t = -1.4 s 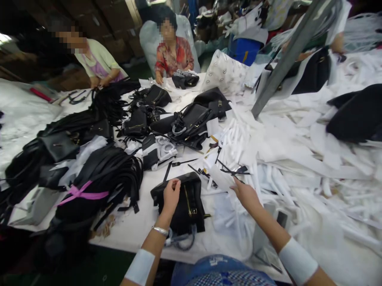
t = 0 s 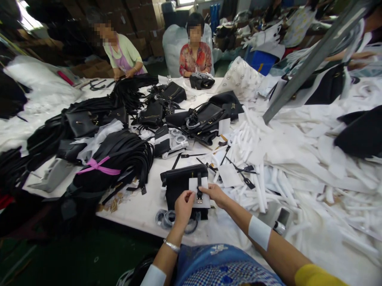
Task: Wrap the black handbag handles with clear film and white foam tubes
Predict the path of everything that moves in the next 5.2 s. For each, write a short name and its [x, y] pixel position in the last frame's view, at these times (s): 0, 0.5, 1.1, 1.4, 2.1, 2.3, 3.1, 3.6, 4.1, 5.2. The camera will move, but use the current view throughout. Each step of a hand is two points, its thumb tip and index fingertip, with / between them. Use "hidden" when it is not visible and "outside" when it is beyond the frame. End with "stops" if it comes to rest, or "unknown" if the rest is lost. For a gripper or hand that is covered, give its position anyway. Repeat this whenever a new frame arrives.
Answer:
left hand: [195, 193]/[193, 192] [198, 189]/[198, 187] [198, 191]/[199, 194] [200, 193]/[201, 193] [198, 200]/[199, 189] [196, 202]/[200, 190] [203, 197]/[202, 198] [207, 199]/[205, 203] stops
right hand: [199, 188]/[199, 190] [199, 189]/[199, 191] [202, 190]/[199, 190] [201, 189]/[200, 192] [199, 186]/[204, 192] [199, 187]/[202, 192] [200, 189]/[201, 195] [268, 218]/[262, 213] [283, 241]/[277, 241] [249, 244]/[247, 251]

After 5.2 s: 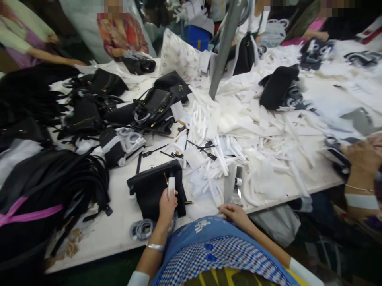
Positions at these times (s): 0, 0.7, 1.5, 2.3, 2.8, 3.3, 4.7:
white foam wrapping sheet: [171, 188] [170, 191] [171, 196] [171, 196] [175, 197] [178, 197] [175, 201]
left hand: [174, 189]/[176, 192] [172, 193]/[174, 190] [172, 193]/[175, 193] [172, 194]/[174, 191] [176, 194]/[181, 193] [175, 197]/[171, 189] [176, 214]/[178, 210]
right hand: [219, 208]/[219, 213] [169, 186]/[176, 189] [174, 188]/[175, 191] [172, 191]/[166, 186] [181, 210]/[184, 207] [185, 216]/[182, 214] [242, 195]/[239, 195]

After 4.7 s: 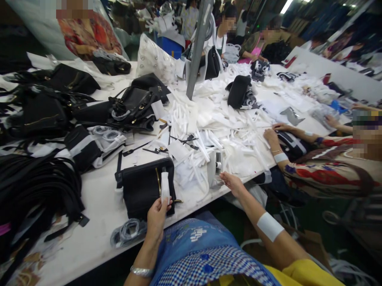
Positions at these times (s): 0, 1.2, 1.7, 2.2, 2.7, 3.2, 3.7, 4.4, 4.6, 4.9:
black handbag with gold zipper: [147, 189] [147, 189] [147, 189] [147, 189] [147, 189] [153, 191] stops
white foam wrapping sheet: [165, 188] [164, 190] [165, 191] [167, 190] [166, 191] [167, 191] [172, 191] [168, 191] [166, 191] [163, 190]
left hand: [168, 198]/[169, 197] [167, 199]/[169, 197] [168, 201]/[171, 200] [171, 200]/[168, 194] [169, 200]/[169, 196] [171, 199]/[161, 194] [123, 236]/[116, 230] [141, 214]/[132, 202] [149, 196]/[141, 187] [159, 184]/[155, 180]
right hand: [224, 173]/[221, 175] [165, 196]/[171, 199] [171, 197]/[170, 199] [172, 197]/[170, 192] [167, 199]/[166, 199] [162, 200]/[161, 205] [171, 195]/[170, 200] [170, 196]/[169, 195] [164, 198]/[167, 196] [164, 195]/[163, 194]

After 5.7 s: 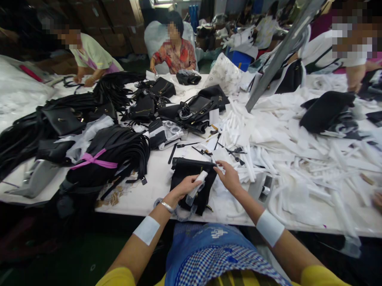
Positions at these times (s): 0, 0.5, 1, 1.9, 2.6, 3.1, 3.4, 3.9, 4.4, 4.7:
black handbag with gold zipper: [192, 184] [192, 181] [203, 178] [202, 185] stops
white foam wrapping sheet: [198, 184] [197, 174] [191, 175] [182, 178] [184, 177] [184, 179] [189, 181] [192, 179] [187, 179] [184, 180]
left hand: [204, 182]/[206, 180] [203, 175]/[207, 171] unknown
right hand: [213, 170]/[213, 166] [207, 164]/[213, 171] [210, 197]/[207, 199] [188, 180]/[187, 180] [188, 174]/[186, 182] [190, 178]/[190, 185] [193, 179]/[192, 186] [193, 179]/[188, 181] [187, 178]/[188, 183] [187, 177]/[189, 182]

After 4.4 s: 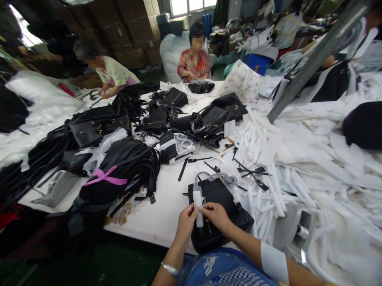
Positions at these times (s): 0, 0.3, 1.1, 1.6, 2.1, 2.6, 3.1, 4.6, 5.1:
small flat metal strip: hidden hidden [193, 158] [214, 165] [219, 193] [209, 204] [205, 206] [201, 204] [197, 204]
left hand: [200, 207]/[200, 200] [194, 204]/[196, 200] [193, 201]/[197, 198] [196, 205]/[198, 201] [197, 206]/[198, 204] [197, 207]/[199, 204] stops
right hand: [199, 208]/[199, 211] [199, 204]/[201, 210] [197, 160]/[197, 161] [214, 166]/[216, 170] [223, 194]/[221, 194] [214, 205]/[214, 209] [204, 205]/[206, 208] [206, 202]/[202, 204] [201, 203]/[199, 203]

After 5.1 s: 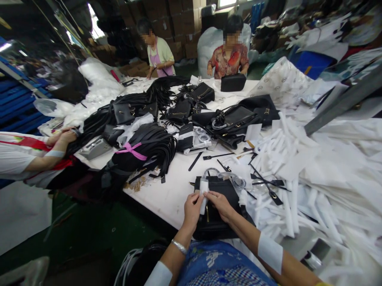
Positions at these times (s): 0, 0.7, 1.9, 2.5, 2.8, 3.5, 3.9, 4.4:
left hand: [203, 196]/[204, 193] [203, 195]/[195, 188] [204, 196]/[203, 195] [203, 197]/[203, 197] [204, 196]/[204, 199] [204, 194]/[203, 201] [201, 194]/[201, 199] [201, 199]/[204, 196]

